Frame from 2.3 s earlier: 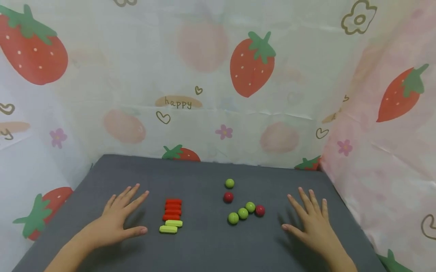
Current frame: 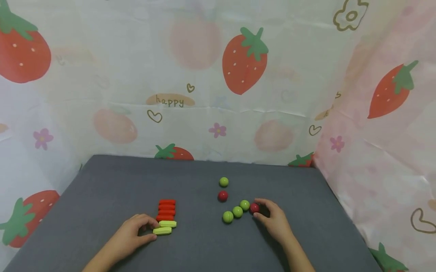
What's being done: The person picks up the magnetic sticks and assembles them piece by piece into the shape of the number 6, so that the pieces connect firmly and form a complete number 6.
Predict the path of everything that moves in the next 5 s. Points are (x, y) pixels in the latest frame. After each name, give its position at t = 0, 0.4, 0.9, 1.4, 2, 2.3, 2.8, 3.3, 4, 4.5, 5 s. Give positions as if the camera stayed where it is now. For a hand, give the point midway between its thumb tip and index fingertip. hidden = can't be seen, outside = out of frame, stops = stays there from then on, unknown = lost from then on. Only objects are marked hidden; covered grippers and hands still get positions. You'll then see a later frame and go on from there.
yellow-green magnetic stick: (162, 230) (163, 231) (174, 227) (197, 221) (206, 223) (209, 225) (214, 228) (216, 228) (225, 226) stops
red magnetic ball: (254, 208) (254, 208) (256, 206) (246, 206) (227, 226) (227, 228) (227, 228) (229, 228) (237, 227) stops
left hand: (161, 225) (162, 224) (172, 222) (193, 217) (200, 218) (203, 219) (208, 222) (210, 222) (218, 220) (223, 205) (225, 206)
right hand: (249, 202) (249, 202) (250, 200) (241, 202) (223, 220) (222, 222) (222, 221) (222, 221) (225, 221) stops

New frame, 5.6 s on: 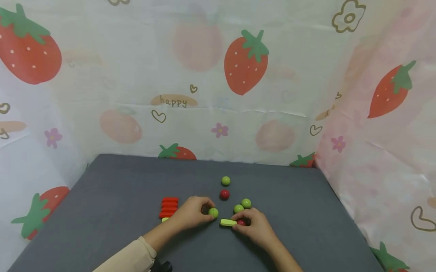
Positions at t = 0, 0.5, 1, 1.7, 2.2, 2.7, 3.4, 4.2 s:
left hand: (213, 208) (214, 214) (213, 213) (188, 195) (174, 188) (171, 192) stops

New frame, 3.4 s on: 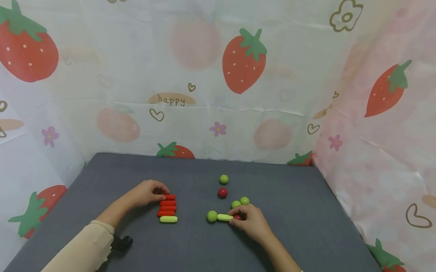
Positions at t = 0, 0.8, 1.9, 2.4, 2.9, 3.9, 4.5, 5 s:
red magnetic stick: (168, 197) (168, 195) (192, 220) (198, 223) (202, 224) stops
left hand: (169, 191) (168, 193) (193, 217) (197, 220) (201, 222) stops
right hand: (226, 212) (226, 213) (221, 212) (220, 212) (220, 212) (219, 209) (227, 200) (231, 200)

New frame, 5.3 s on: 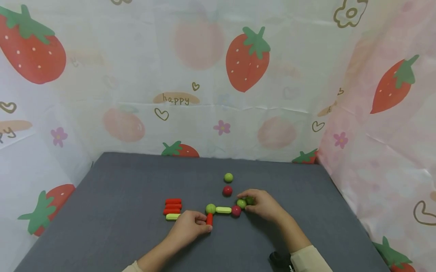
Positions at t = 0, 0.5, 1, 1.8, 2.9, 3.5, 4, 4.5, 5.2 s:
red magnetic ball: (236, 211) (236, 209) (236, 208) (237, 205) stops
red magnetic stick: (209, 220) (210, 218) (210, 217) (212, 216) stops
green magnetic ball: (241, 203) (241, 199) (240, 199) (222, 224) (214, 227) stops
left hand: (209, 219) (209, 219) (210, 217) (211, 214) (212, 210) (212, 211) (204, 206) (182, 206) (174, 213)
right hand: (237, 198) (237, 195) (235, 195) (219, 217) (213, 221) stops

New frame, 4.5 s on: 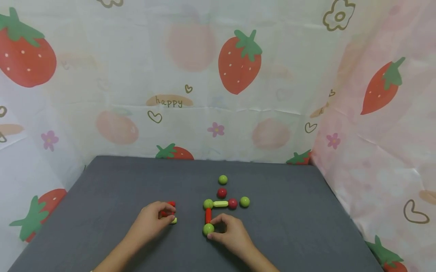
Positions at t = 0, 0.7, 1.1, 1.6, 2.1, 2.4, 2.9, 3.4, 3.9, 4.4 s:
yellow-green magnetic stick: (172, 220) (168, 220) (169, 221) (168, 219) (176, 221) (181, 224) (189, 230) (196, 230) (201, 232) (202, 232)
left hand: (176, 209) (168, 216) (167, 217) (168, 216) (176, 218) (180, 222) (187, 227) (193, 229) (199, 232) (202, 232)

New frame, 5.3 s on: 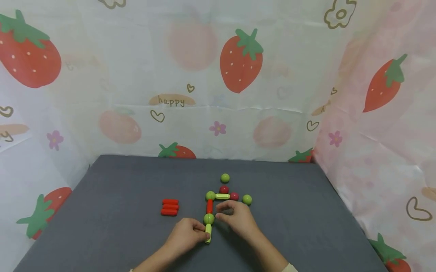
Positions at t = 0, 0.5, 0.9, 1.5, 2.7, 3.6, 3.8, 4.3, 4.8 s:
green magnetic ball: (208, 218) (208, 218) (208, 218) (209, 218) (211, 213) (213, 211) stops
yellow-green magnetic stick: (208, 233) (208, 233) (208, 232) (208, 231) (210, 227) (213, 223) stops
green magnetic ball: (247, 199) (247, 199) (247, 199) (247, 200) (224, 223) (214, 238) stops
left hand: (208, 229) (207, 228) (207, 228) (207, 227) (210, 224) (211, 222) (211, 221) (211, 219) (197, 212)
right hand: (214, 206) (239, 187) (242, 191) (243, 195) (222, 218) (212, 232) stops

